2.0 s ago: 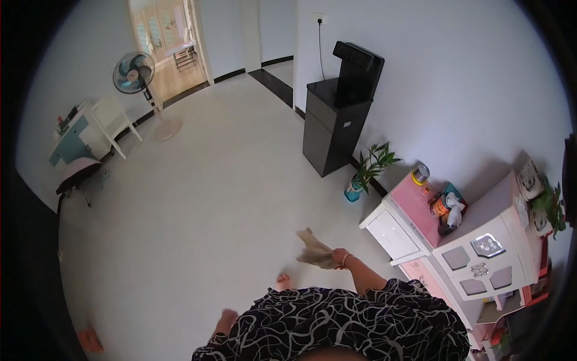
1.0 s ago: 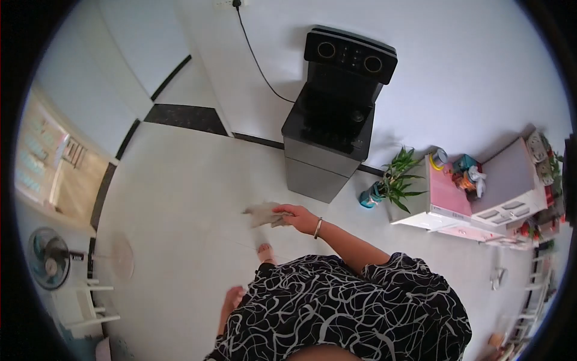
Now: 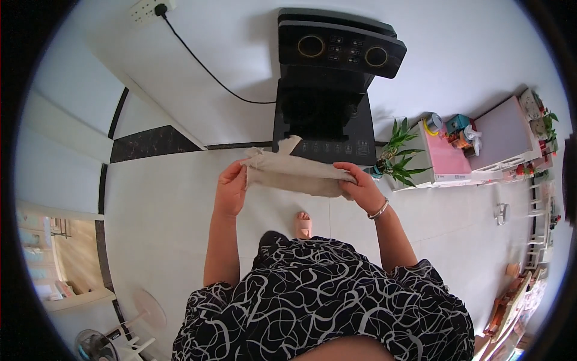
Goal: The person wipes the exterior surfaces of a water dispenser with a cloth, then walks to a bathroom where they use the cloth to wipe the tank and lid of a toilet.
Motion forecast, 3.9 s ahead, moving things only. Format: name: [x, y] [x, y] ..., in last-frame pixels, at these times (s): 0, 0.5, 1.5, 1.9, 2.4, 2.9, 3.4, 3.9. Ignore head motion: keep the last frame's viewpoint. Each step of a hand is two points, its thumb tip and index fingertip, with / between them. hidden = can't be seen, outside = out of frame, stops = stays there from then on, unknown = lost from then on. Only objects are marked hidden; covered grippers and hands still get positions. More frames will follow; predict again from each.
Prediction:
beige cleaning cloth: [296, 173] [315, 189] [289, 159] [306, 145] [333, 121] [320, 150] [321, 159] [313, 144]
left hand: [245, 170]/[250, 161] [282, 170]/[292, 188] [275, 150]/[275, 147] [281, 151]/[274, 145] [288, 131]/[276, 126] [292, 143]/[296, 138] [293, 142]/[286, 148] [294, 146]/[297, 136]
right hand: [342, 187]/[336, 168] [344, 182]/[335, 168] [302, 159]/[297, 162] [333, 145]/[327, 152] [375, 112]/[364, 118] [347, 152]/[350, 146] [352, 161]/[352, 150] [323, 140]/[331, 125]

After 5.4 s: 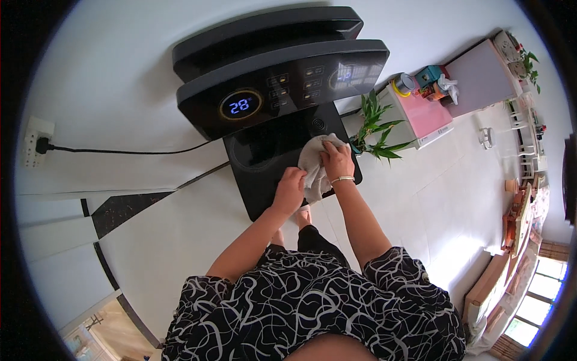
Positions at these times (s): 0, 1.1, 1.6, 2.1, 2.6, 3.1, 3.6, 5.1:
beige cleaning cloth: [315, 162] [343, 142] [330, 190] [265, 206] [254, 177] [233, 156] [247, 140] [391, 100]
left hand: [303, 181]/[305, 173] [355, 169]/[355, 167] [327, 220]/[330, 218] [263, 231]/[266, 229] [255, 197]/[257, 195] [241, 179]/[243, 176] [235, 175]/[238, 174] [387, 145]/[387, 135]
right hand: [323, 155]/[323, 144] [351, 148]/[339, 138] [339, 197]/[332, 184] [271, 212]/[259, 200] [256, 177]/[247, 163] [228, 146]/[224, 141] [226, 137]/[228, 128] [413, 87]/[411, 67]

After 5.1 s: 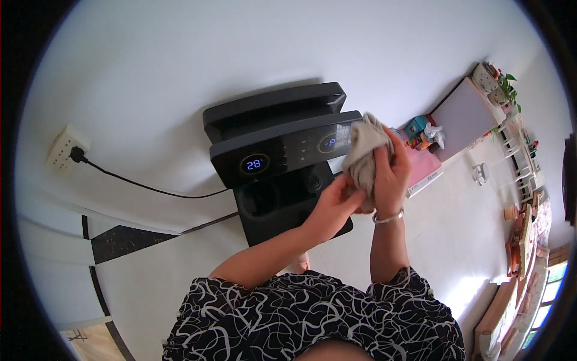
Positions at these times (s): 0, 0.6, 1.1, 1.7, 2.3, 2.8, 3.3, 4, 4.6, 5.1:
beige cleaning cloth: [364, 157] [221, 160] [317, 104] [223, 130] [329, 101] [342, 119] [293, 128] [273, 134] [258, 140] [340, 128]
left hand: [362, 192]/[364, 185] [263, 184]/[265, 175] [339, 131]/[350, 125] [239, 125]/[248, 114] [359, 106]/[364, 101] [364, 152]/[366, 132] [277, 140]/[301, 123] [258, 166]/[276, 133] [278, 176]/[285, 136] [357, 162]/[353, 133]
right hand: [379, 145]/[379, 129] [236, 149]/[226, 139] [328, 88]/[333, 85] [225, 117]/[220, 111] [337, 93]/[332, 88] [341, 100]/[344, 92] [289, 123]/[303, 118] [277, 127]/[268, 132] [247, 131]/[241, 135] [325, 115]/[320, 117]

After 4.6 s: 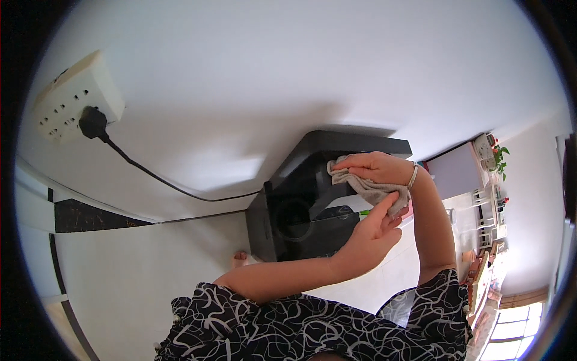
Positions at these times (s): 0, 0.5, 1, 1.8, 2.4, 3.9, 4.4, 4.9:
beige cleaning cloth: [369, 187] [408, 185] [412, 181] [406, 213] [420, 225] [235, 272] [185, 326] [121, 339]
left hand: [399, 231]/[399, 194] [424, 220]/[420, 194] [424, 216]/[421, 195] [403, 253]/[407, 241] [417, 239]/[420, 236] [217, 272]/[219, 266] [168, 337]/[160, 326] [112, 350]/[112, 346]
right hand: [351, 170]/[335, 168] [394, 166]/[386, 165] [398, 164]/[393, 162] [417, 207]/[404, 201] [426, 211]/[422, 209] [243, 267]/[242, 259] [207, 316]/[207, 314] [126, 324]/[129, 323]

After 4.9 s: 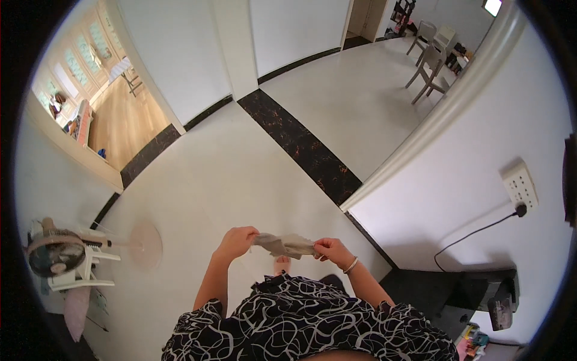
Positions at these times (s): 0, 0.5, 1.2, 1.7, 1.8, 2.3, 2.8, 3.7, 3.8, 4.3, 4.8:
beige cleaning cloth: [284, 245] [290, 159] [336, 72] [403, 80] [413, 82] [447, 96] [479, 126] [514, 150] [516, 154] [524, 159] [529, 162]
left hand: [254, 236]/[257, 234] [272, 130]/[276, 131] [341, 52]/[344, 54] [412, 61]/[413, 64] [418, 64]/[419, 67] [447, 80]/[447, 83] [484, 110]/[483, 114] [517, 143]/[517, 145] [519, 145]/[519, 148] [526, 153]/[525, 155] [529, 156]/[529, 157]
right hand: [315, 246]/[313, 248] [313, 183]/[316, 188] [348, 95]/[351, 91] [407, 103]/[407, 104] [420, 104]/[419, 107] [453, 111]/[451, 115] [478, 143]/[476, 145] [513, 160]/[512, 162] [515, 164]/[514, 167] [525, 166]/[524, 169] [530, 167]/[529, 169]

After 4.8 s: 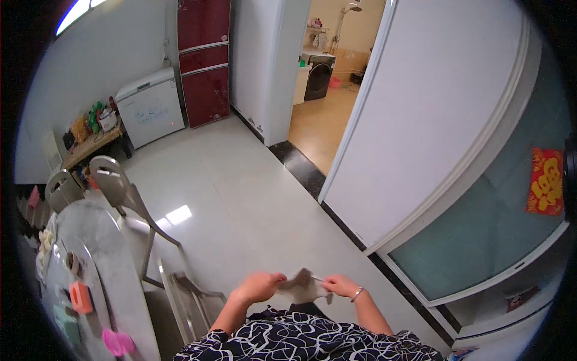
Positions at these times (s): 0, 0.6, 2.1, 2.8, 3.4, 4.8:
beige cleaning cloth: [303, 286] [286, 171] [326, 96] [339, 83] [349, 80] [352, 70]
left hand: [280, 284]/[284, 279] [268, 164]/[269, 166] [320, 87]/[320, 89] [334, 76]/[333, 78] [345, 74]/[345, 76] [350, 65]/[350, 66]
right hand: [320, 285]/[325, 289] [303, 175]/[307, 180] [334, 101]/[336, 105] [344, 87]/[345, 90] [353, 84]/[353, 87] [355, 72]/[356, 74]

